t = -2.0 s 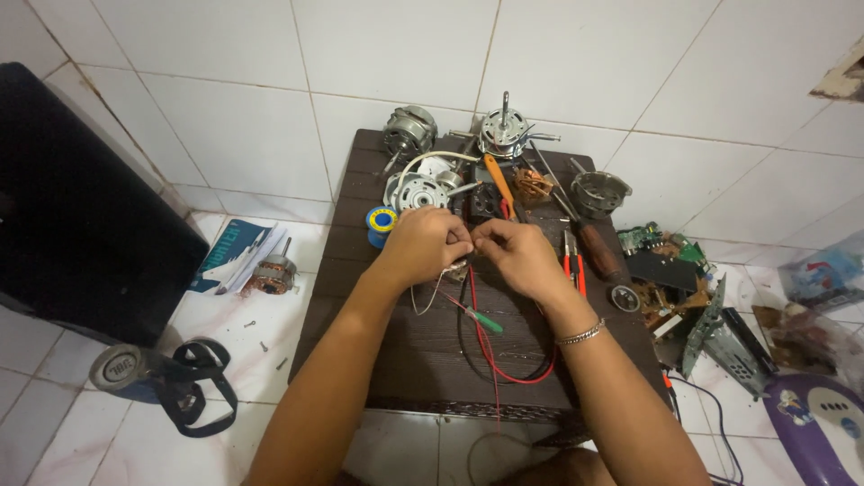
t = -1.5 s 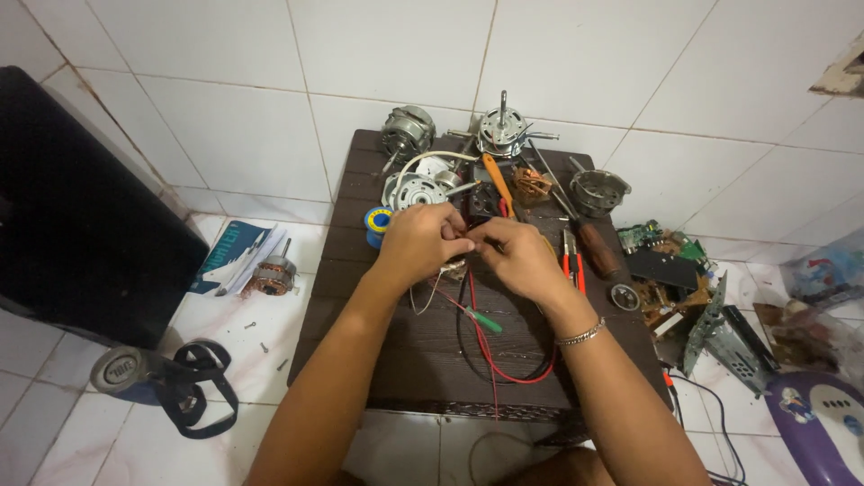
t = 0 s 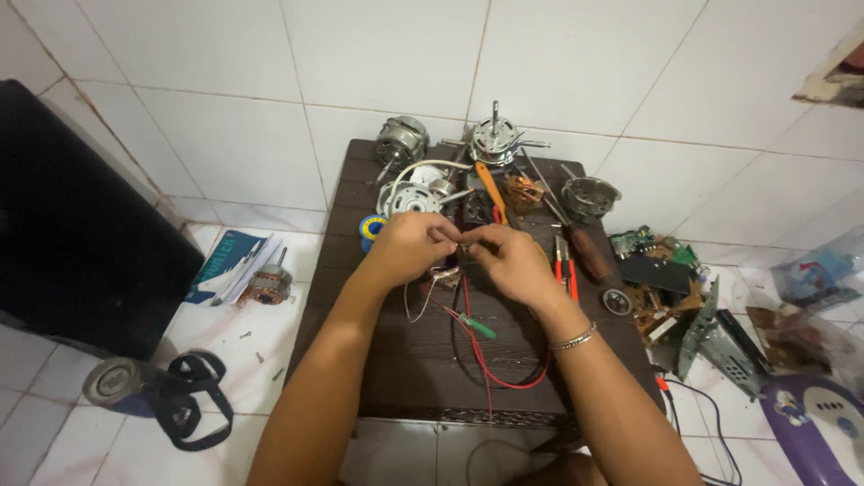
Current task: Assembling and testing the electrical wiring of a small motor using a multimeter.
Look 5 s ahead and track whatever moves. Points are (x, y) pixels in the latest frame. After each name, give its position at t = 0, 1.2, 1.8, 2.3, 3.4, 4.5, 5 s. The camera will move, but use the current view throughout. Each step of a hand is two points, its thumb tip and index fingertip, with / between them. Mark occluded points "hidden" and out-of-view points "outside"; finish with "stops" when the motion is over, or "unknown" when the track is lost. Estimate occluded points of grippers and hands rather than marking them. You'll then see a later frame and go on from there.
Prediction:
left hand: (454, 251)/(457, 240) (454, 254)/(446, 250) (455, 255)/(452, 252) (458, 251)/(447, 243) (457, 247)/(450, 245) (460, 240)/(468, 242) (460, 276)/(458, 235)
right hand: (472, 249)/(461, 242) (462, 249)/(461, 245) (465, 252)/(462, 242) (464, 252)/(459, 244) (469, 253)/(468, 250) (472, 253)/(470, 247) (506, 235)/(495, 231)

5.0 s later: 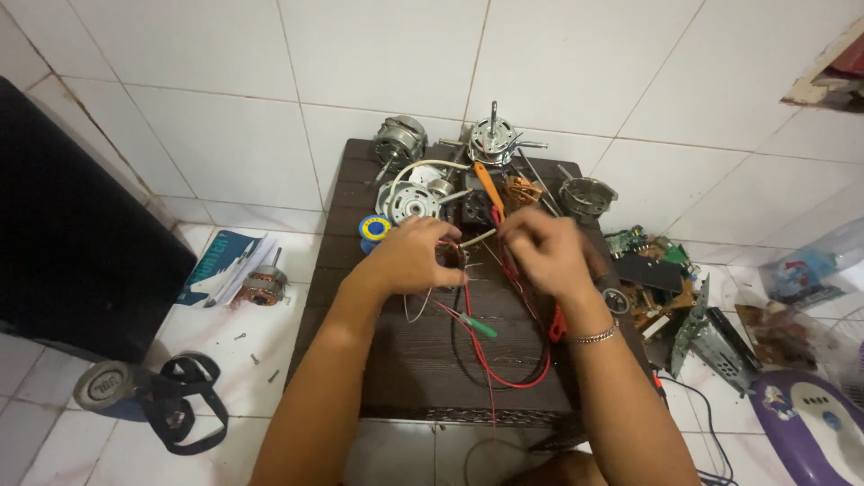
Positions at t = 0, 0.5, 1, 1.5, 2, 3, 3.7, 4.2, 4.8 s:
copper-wound motor stator with lead wires: (444, 258) (447, 259) (446, 258) (452, 252) (461, 234) stops
left hand: (462, 278)/(459, 237) (462, 281)/(444, 248) (463, 288)/(442, 246) (463, 283)/(451, 235) (467, 234)/(475, 198) (459, 220)/(472, 196) (455, 226)/(469, 196) (459, 236)/(462, 196) (466, 239)/(463, 200)
right hand: (508, 238)/(497, 233) (463, 264)/(460, 250) (473, 245)/(470, 252) (509, 202)/(479, 230) (496, 212)/(487, 229) (477, 238)/(479, 223) (472, 238)/(476, 227) (482, 235)/(477, 221) (485, 232)/(483, 221)

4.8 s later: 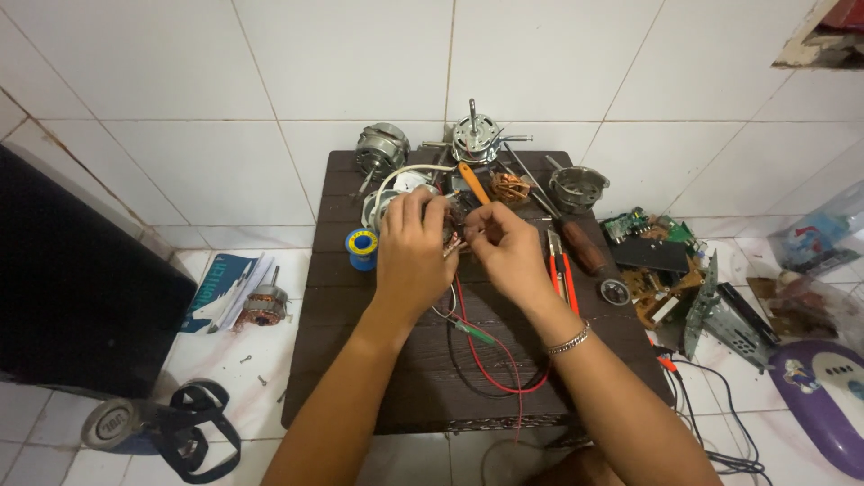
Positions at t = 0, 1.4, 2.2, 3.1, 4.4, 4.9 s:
copper-wound motor stator with lead wires: (445, 240) (445, 238) (435, 256) (450, 237) (430, 230) (437, 230)
left hand: (453, 244)/(444, 205) (447, 247)/(441, 204) (446, 286)/(443, 240) (454, 242)/(465, 207) (450, 262)/(440, 212) (447, 246)/(444, 201)
right hand: (472, 234)/(468, 223) (459, 233)/(463, 222) (459, 257)/(463, 262) (475, 224)/(472, 229) (462, 245)/(471, 242) (467, 227)/(464, 232)

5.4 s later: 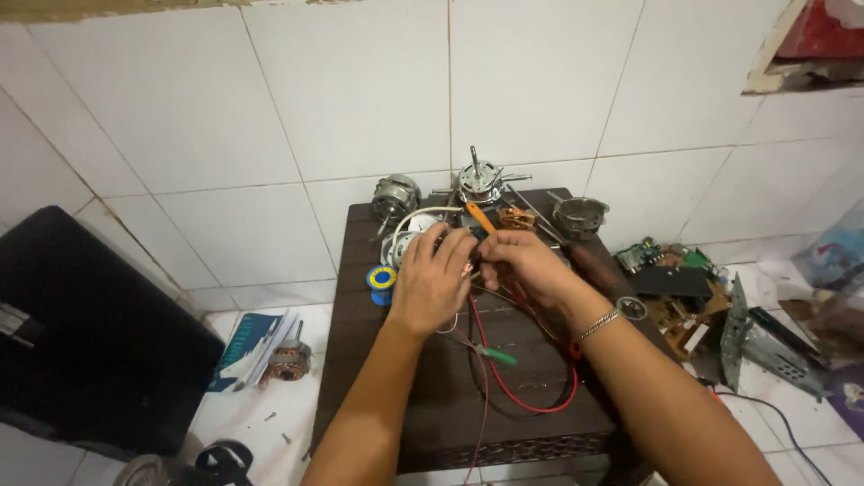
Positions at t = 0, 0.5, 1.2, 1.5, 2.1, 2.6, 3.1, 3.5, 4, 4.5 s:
left hand: (466, 268)/(474, 236) (464, 276)/(466, 233) (465, 275)/(469, 236) (470, 271)/(479, 239) (463, 281)/(462, 234) (469, 276)/(479, 242) (478, 292)/(456, 234) (463, 274)/(461, 231) (473, 270)/(478, 237) (477, 269)/(489, 244)

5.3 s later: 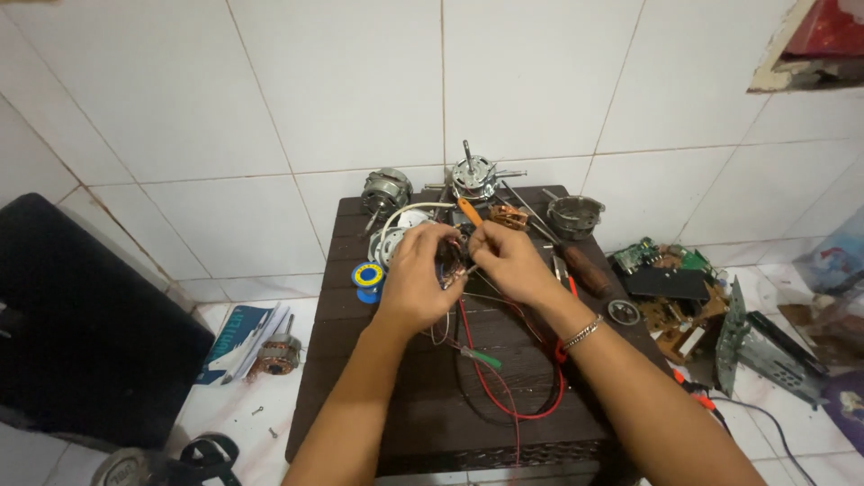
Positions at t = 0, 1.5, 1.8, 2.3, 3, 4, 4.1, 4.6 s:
copper-wound motor stator with lead wires: (447, 261) (415, 250) (417, 246) (412, 241) (359, 233) (421, 246) stops
yellow-handled cutting pliers: hidden (515, 274) (530, 213) (572, 189) (610, 177) (448, 242) stops
left hand: (461, 283)/(454, 234) (438, 249)/(425, 226) (439, 253)/(413, 218) (432, 250)/(409, 219) (378, 233)/(349, 213) (434, 251)/(418, 216) (437, 252)/(417, 215) (441, 253)/(423, 219)
right hand: (476, 254)/(471, 252) (505, 270)/(518, 261) (522, 225)/(526, 222) (568, 180)/(557, 176) (632, 162)/(619, 159) (450, 250)/(451, 234) (452, 255)/(464, 244) (456, 257)/(478, 269)

